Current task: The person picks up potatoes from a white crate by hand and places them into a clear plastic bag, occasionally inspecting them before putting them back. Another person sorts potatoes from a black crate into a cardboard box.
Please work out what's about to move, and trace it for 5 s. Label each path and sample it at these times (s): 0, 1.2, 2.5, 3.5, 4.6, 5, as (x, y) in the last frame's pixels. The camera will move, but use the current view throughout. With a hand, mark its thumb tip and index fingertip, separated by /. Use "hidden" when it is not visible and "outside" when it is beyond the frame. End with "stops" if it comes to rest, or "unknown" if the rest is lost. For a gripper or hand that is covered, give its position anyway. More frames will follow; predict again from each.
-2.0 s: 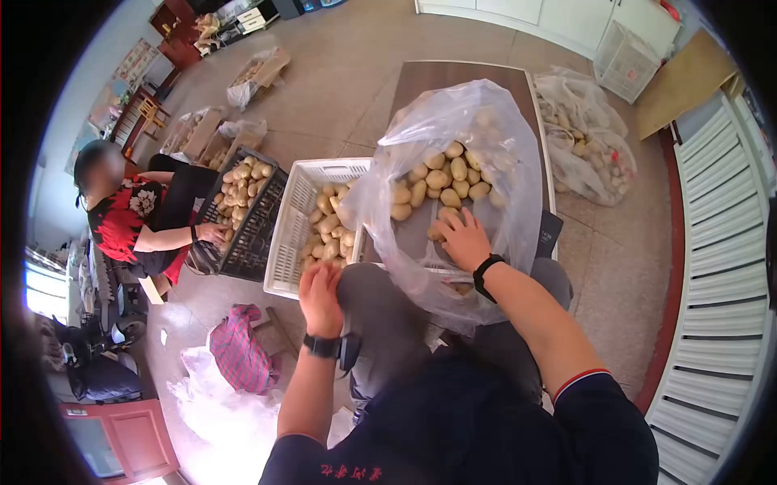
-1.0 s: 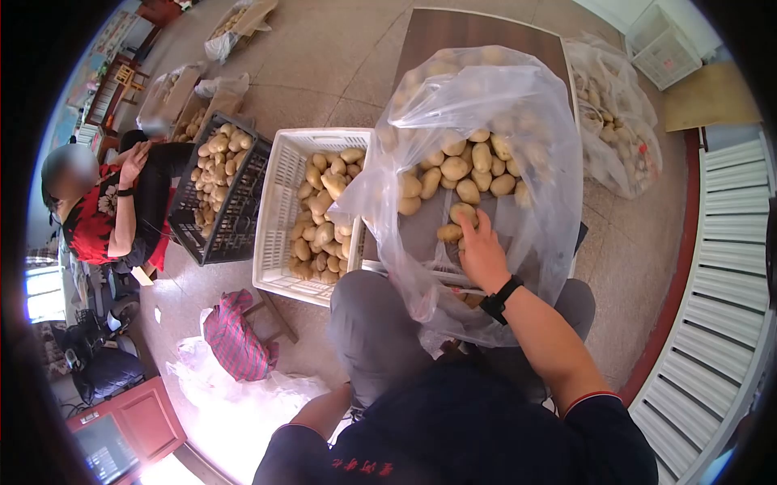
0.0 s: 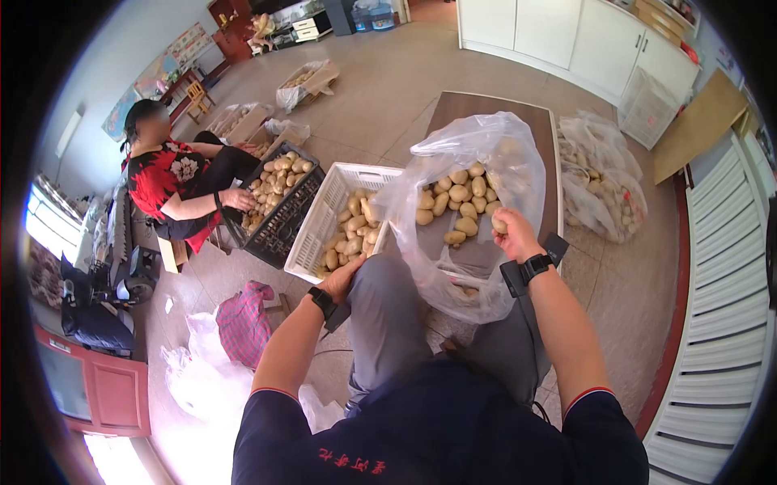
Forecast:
round potato: (499, 223) (487, 224) (390, 223) hidden hidden hidden
small yellow potato: (455, 238) (455, 238) hidden (452, 248) (431, 254) (413, 236)
left hand: (364, 254)/(381, 263) (359, 220)/(370, 226) (377, 214)/(391, 214) (312, 248)/(320, 249) (422, 238)/(433, 240) (401, 228)/(411, 225)
right hand: (497, 211)/(498, 212) (496, 211)/(482, 220) (418, 223)/(416, 222) (454, 251)/(447, 240) (431, 240)/(430, 256) (435, 232)/(439, 231)

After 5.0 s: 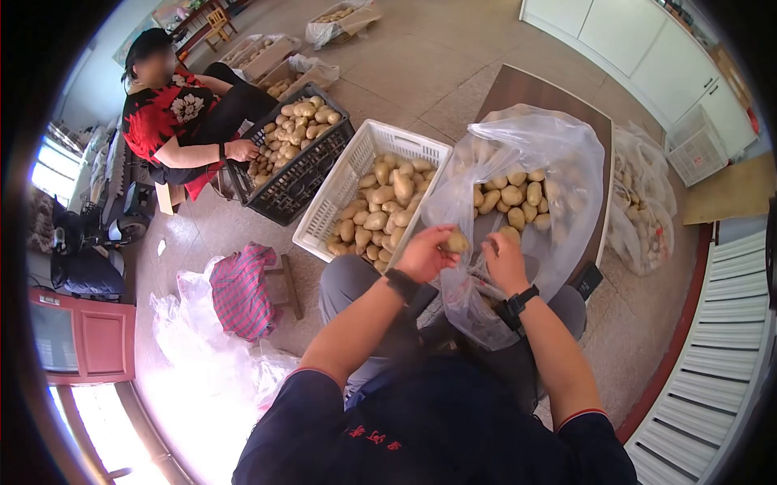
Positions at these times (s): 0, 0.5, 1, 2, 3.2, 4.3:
small yellow potato: (455, 242) (381, 221) (377, 222) hidden hidden hidden
oval yellow potato: (510, 236) (516, 237) (507, 246) (501, 238) (392, 192) (384, 193)
left hand: (448, 235)/(458, 231) (381, 218)/(382, 216) (378, 221)/(380, 217) (468, 216)/(467, 213) (386, 180)/(390, 185) (376, 203)/(375, 201)
right hand: (484, 246)/(487, 243) (508, 253)/(506, 233) (503, 251)/(507, 237) (516, 228)/(493, 246) (516, 214)/(514, 208) (508, 237)/(510, 218)

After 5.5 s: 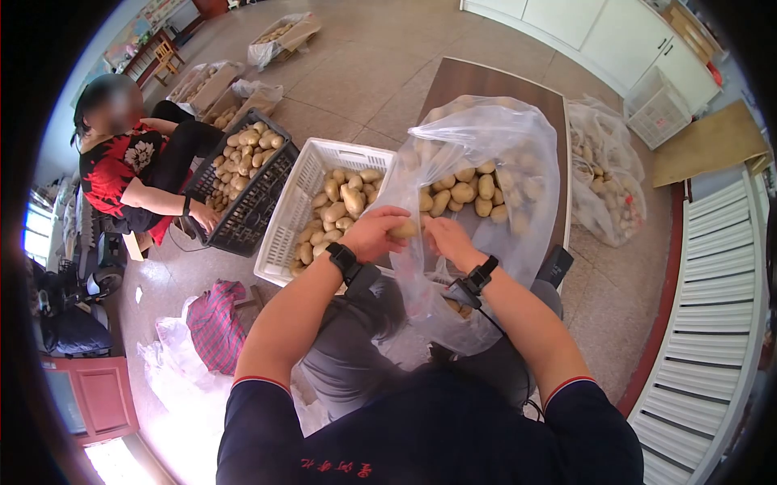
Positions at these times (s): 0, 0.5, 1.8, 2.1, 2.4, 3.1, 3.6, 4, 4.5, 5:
oblong potato: (404, 229) (358, 204) (344, 218) hidden hidden hidden hidden hidden hidden hidden
left hand: (401, 218)/(409, 216) (353, 197)/(358, 192) (337, 214)/(335, 213) (337, 212)/(335, 212) (336, 215)/(336, 213) (346, 214)/(346, 213) (352, 203)/(357, 207) (418, 234)/(424, 232) (401, 249)/(399, 250) (383, 218)/(387, 221)
right hand: (425, 220)/(424, 239) (508, 212)/(519, 205) (500, 212)/(520, 195) (444, 333)/(458, 314) (454, 313)/(457, 310) (482, 238)/(478, 247) (437, 322)/(439, 320) (440, 280)/(438, 278) (489, 245)/(493, 236) (484, 247)/(484, 234)

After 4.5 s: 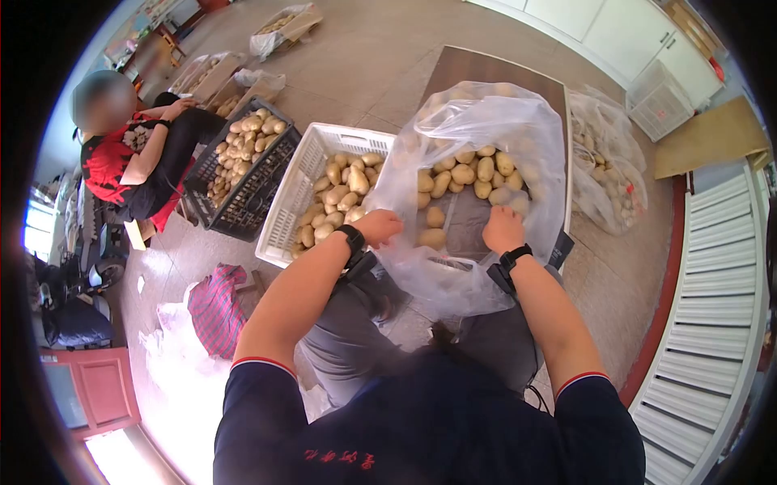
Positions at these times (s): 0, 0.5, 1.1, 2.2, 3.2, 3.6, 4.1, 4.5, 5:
yellow potato: hidden hidden (435, 208) (330, 190) hidden hidden hidden hidden hidden
oval yellow potato: (431, 239) (431, 239) (431, 239) (427, 240) (439, 216) (417, 211) (361, 181) (333, 198) (335, 194)
small yellow potato: (435, 217) (435, 217) (435, 217) (435, 217) hidden hidden (441, 220) (438, 226) (453, 221)
left hand: (402, 227)/(400, 229) (383, 195)/(388, 198) (418, 206)/(423, 192) (321, 183)/(326, 178) (382, 182)/(388, 176) (417, 216)/(420, 196) (357, 172)/(363, 170) (328, 195)/(328, 198) (332, 205)/(333, 205)
right hand: (490, 225)/(494, 216) (484, 227)/(484, 215) (447, 197)/(436, 201) (433, 253)/(425, 237) (445, 202)/(434, 217) (426, 191)/(412, 217) (442, 217)/(442, 203) (444, 239)/(435, 223) (446, 226)/(449, 216)

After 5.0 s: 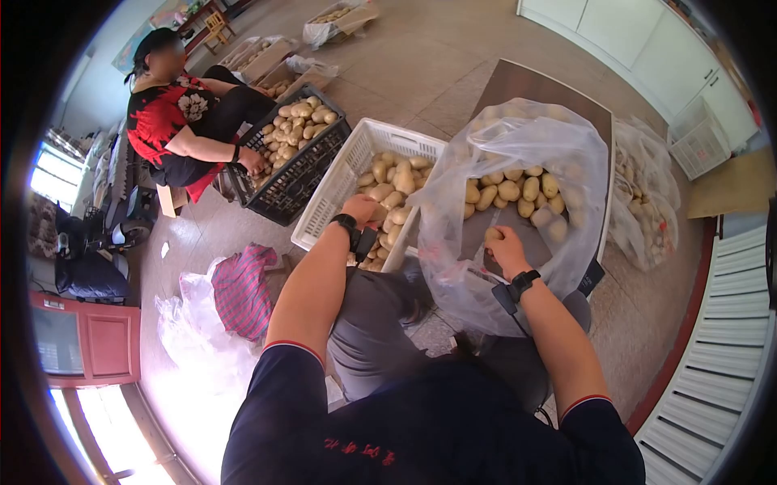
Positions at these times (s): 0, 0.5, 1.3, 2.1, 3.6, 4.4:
small yellow potato: (493, 235) (481, 224) (416, 182) hidden hidden hidden
yellow potato: (556, 229) (556, 229) (556, 229) (556, 229) hidden (453, 209)
large yellow potato: hidden hidden hidden (471, 208) (486, 221) hidden
left hand: (377, 202)/(378, 203) (430, 180)/(433, 178) (426, 184)/(422, 176) (377, 204)/(372, 196) (391, 178)/(394, 173) (453, 214)/(453, 199)
right hand: (487, 240)/(491, 230) (489, 212)/(479, 228) (475, 215)/(472, 196) (467, 226)/(466, 223) (539, 231)/(541, 225) (465, 196)/(450, 216)

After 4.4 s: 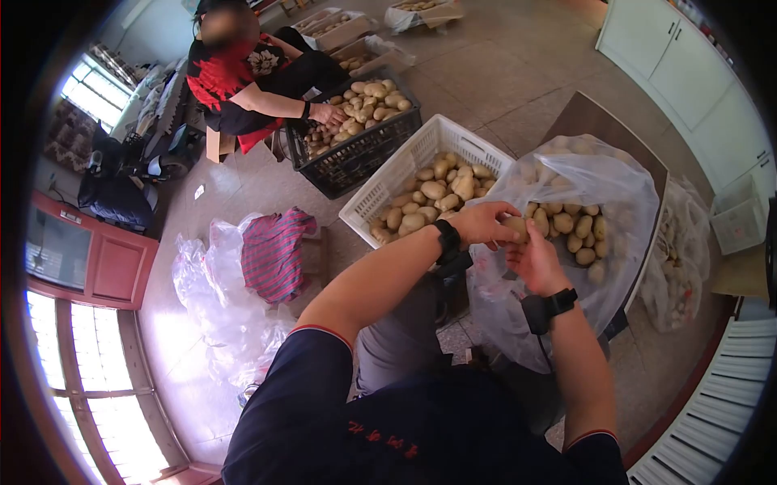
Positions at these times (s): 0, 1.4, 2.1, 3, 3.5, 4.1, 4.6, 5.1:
large yellow potato: hidden (527, 250) (526, 262) (505, 239) (471, 188) hidden hidden hidden
long yellow potato: (540, 222) (540, 222) (540, 222) (540, 222) (543, 220) (541, 234) (537, 253) (540, 254)
left hand: (517, 234)/(518, 219) (436, 204)/(433, 198) (480, 186)/(481, 184) (517, 231)/(517, 224) (475, 175)/(474, 174) (458, 202)/(452, 199) (459, 196)/(458, 192) (503, 177)/(505, 174)
right hand: (532, 220)/(512, 234) (529, 264)/(536, 243) (528, 267)/(536, 247) (528, 224)/(515, 250) (542, 238)/(547, 218) (545, 246)/(548, 227) (542, 267)/(545, 250) (545, 262)/(551, 245)

